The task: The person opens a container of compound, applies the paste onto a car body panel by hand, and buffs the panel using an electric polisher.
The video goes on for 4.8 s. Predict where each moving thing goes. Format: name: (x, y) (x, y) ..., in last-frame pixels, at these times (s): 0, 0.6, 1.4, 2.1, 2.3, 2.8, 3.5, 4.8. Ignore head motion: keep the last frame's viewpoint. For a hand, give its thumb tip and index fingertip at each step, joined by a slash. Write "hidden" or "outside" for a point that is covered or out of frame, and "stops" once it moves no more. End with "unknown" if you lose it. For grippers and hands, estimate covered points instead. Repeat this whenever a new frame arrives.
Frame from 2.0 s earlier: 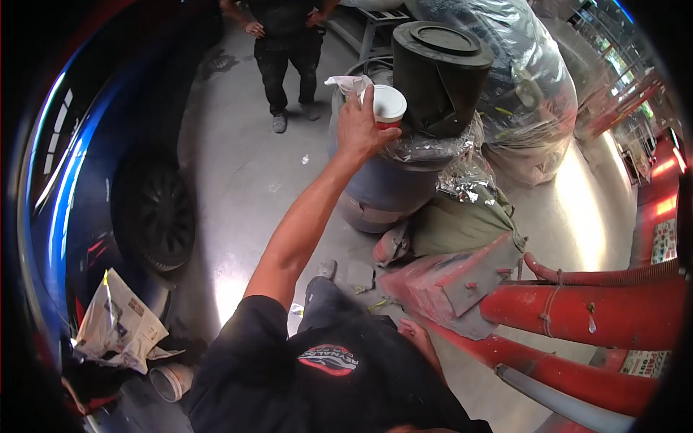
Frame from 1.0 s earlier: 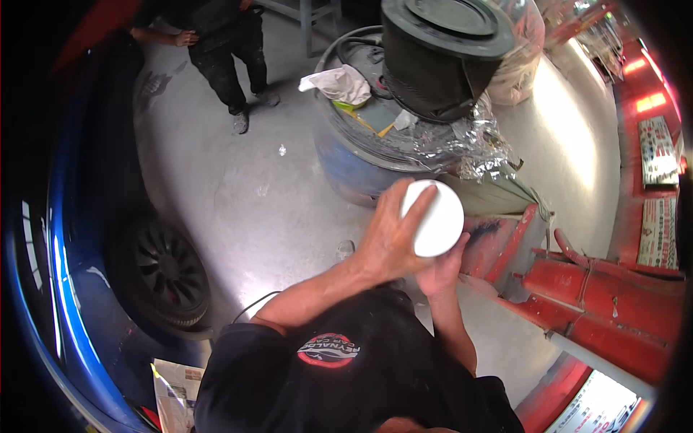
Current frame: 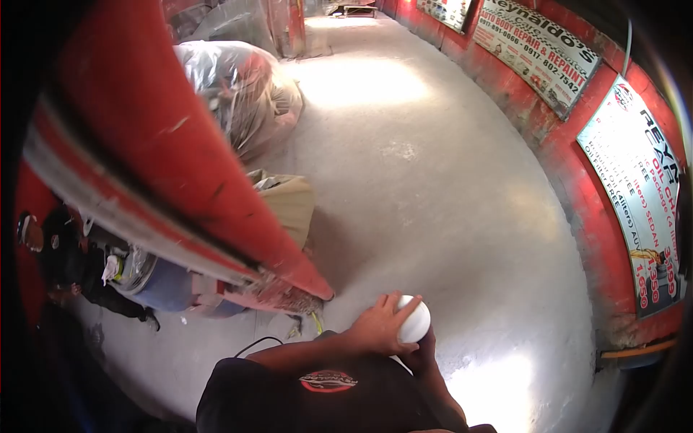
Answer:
red and white compound tub: (409, 323) (472, 195) (443, 61) (419, 32) (413, 23) (394, 10) (380, 3) outside
white round tub lid: (409, 318) (472, 180) (442, 60) (420, 32) (413, 22) (395, 9) (382, 1) (363, 3)
left hand: (412, 347)/(419, 297) (469, 196)/(482, 171) (441, 59)/(431, 57) (420, 32)/(415, 27) (415, 24)/(408, 21) (397, 12)/(391, 11) (379, 0)/(379, 4) outside
right hand: (420, 321)/(407, 307) (485, 201)/(472, 197) (449, 59)/(436, 59) (428, 31)/(420, 33) (422, 19)/(415, 24) (395, 9)/(396, 6) (383, 2)/outside (363, 3)/(364, 4)

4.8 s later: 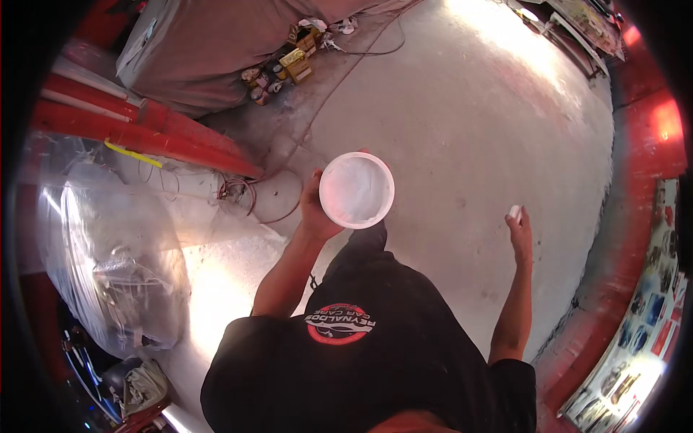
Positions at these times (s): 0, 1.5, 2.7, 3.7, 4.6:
red and white compound tub: (356, 191) outside outside outside outside
white round tub lid: (515, 213) hidden hidden (566, 19) (572, 29)
left hand: (312, 170)/(359, 155) outside outside outside outside
right hand: (509, 216)/(522, 208) (518, 27)/(526, 40) (551, 10)/(554, 16) (570, 16)/(567, 17) outside

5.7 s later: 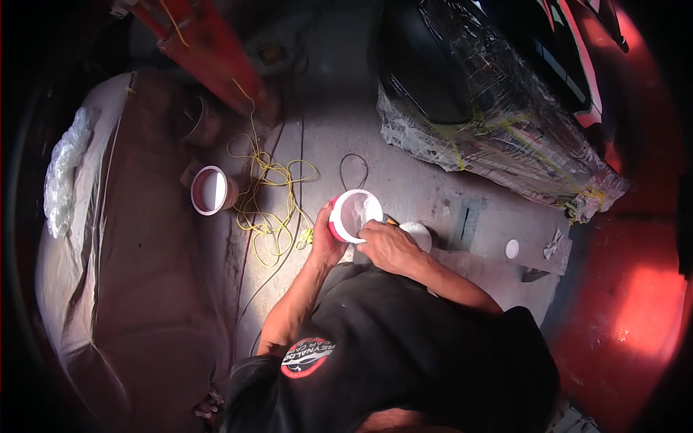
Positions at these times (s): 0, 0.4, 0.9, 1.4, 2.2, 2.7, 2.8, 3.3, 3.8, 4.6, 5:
red and white compound tub: (355, 216) (338, 133) (363, 12) outside outside outside outside outside outside outside outside
left hand: (327, 203)/(348, 197) (311, 119)/(332, 118) (348, 0)/(365, 6) outside outside outside outside outside outside outside/(407, 2) outside/(410, 0)
right hand: (363, 249)/(365, 237) (342, 155)/(349, 150) (363, 23)/(366, 18) outside outside outside outside (403, 16)/(410, 22) (388, 11)/(404, 9) (410, 53)/(430, 53) outside

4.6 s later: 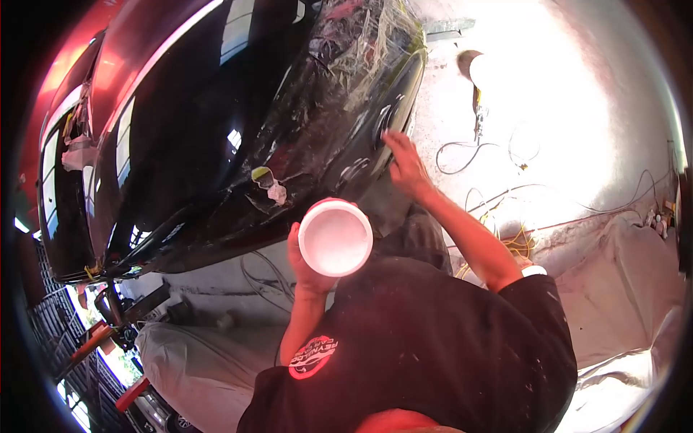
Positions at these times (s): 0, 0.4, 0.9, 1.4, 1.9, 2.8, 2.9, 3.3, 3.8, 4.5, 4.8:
red and white compound tub: (335, 237) (341, 226) (342, 239) (360, 226) (379, 210) (386, 196) (387, 197) (376, 211) (333, 246) (325, 273) (318, 268)
left hand: (291, 222)/(330, 203) (301, 217)/(327, 202) (306, 226)/(333, 215) (325, 207)/(365, 194) (355, 190)/(382, 176) (351, 172)/(390, 162) (355, 175)/(389, 164) (341, 188)/(382, 177) (302, 223)/(346, 213) (304, 253)/(330, 253) (301, 248)/(330, 249)
right hand: (401, 155)/(390, 129) (373, 267)/(359, 240) (381, 249)/(375, 230) (413, 124)/(414, 112) (425, 125)/(427, 113) (411, 135)/(412, 117) (420, 121)/(423, 105) (423, 108)/(423, 85) (379, 200)/(374, 177) (322, 307)/(327, 293) (404, 233)/(394, 218)

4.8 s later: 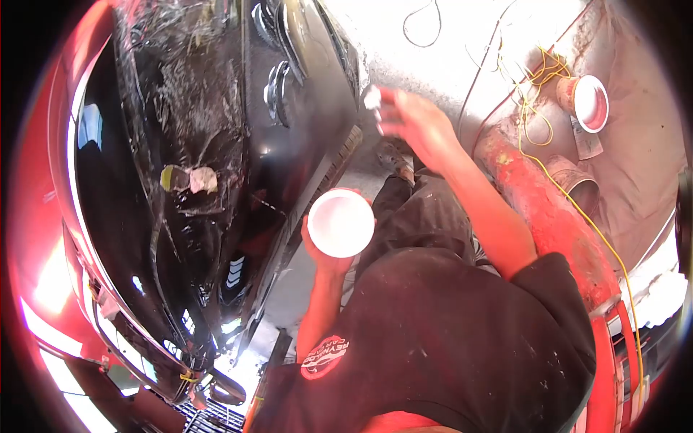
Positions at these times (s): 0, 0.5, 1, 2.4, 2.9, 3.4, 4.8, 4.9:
red and white compound tub: (341, 223) (342, 230) (344, 224) (364, 160) (360, 205) (349, 238) (373, 200) (372, 198)
left hand: (303, 215)/(340, 191) (304, 220)/(350, 200) (316, 207)/(349, 195) (334, 148)/(358, 136) (332, 195)/(353, 179) (322, 231)/(342, 215) (342, 187)/(373, 176) (342, 186)/(373, 174)
right hand: (399, 94)/(378, 92) (347, 76)/(340, 72) (362, 119)/(359, 111) (397, 193)/(382, 158) (370, 227)/(362, 199) (294, 205)/(287, 173) outside outside

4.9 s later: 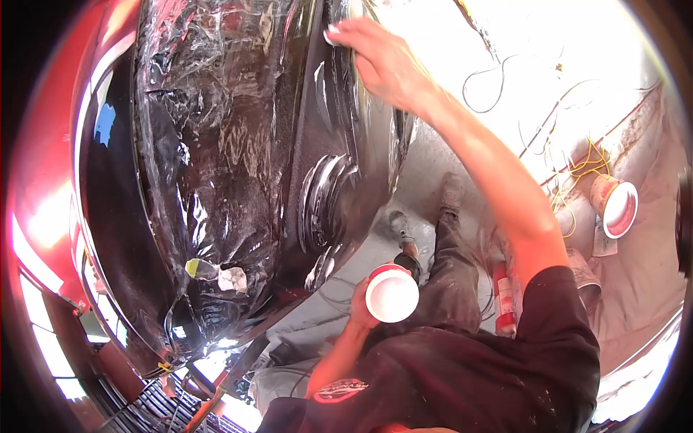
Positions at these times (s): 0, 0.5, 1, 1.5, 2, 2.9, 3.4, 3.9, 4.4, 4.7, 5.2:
red and white compound tub: (391, 293) (396, 294) (395, 297) (366, 313) (345, 318) (360, 323) (361, 312) (365, 309) (374, 310) (375, 316) (375, 315)
left hand: (366, 275)/(398, 268) (370, 274)/(404, 267) (374, 277)/(401, 274) (350, 293)/(370, 289) (329, 304)/(351, 301) (337, 308)/(355, 300) (342, 299)/(363, 292) (347, 294)/(368, 289) (359, 296)/(378, 292) (352, 292)/(380, 286) (358, 299)/(375, 291)
right hand: (365, 48)/(338, 34) (395, 104)/(384, 78) (405, 194)/(407, 166) (336, 312)/(351, 272) (341, 340)/(339, 321) (321, 322)/(325, 300) (391, 246)/(398, 228) (381, 243)/(378, 225) (379, 259)/(384, 231) (320, 326)/(328, 291) (315, 315)/(307, 290)

